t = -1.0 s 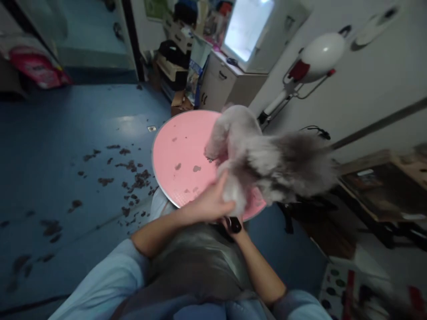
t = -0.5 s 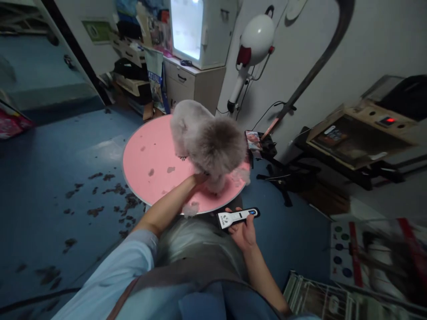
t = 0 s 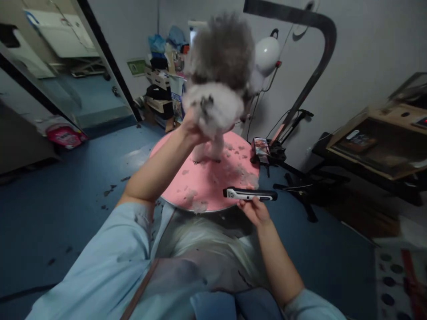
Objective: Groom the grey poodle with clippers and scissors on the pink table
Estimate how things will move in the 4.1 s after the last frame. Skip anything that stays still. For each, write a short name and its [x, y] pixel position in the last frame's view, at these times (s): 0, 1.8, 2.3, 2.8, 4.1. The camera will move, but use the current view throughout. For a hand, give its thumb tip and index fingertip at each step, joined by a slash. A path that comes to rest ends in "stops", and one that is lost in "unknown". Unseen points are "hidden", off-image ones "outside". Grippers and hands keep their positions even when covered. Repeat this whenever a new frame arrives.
grey poodle: [217, 93] hidden hidden hidden [211, 74]
black and white hair clippers: [250, 194] [233, 118] [221, 128] [257, 134] [246, 116]
right hand: [253, 195]/[247, 191] [213, 115]/[227, 101] [209, 132]/[216, 124] [234, 133]/[245, 129] [233, 123]/[241, 116]

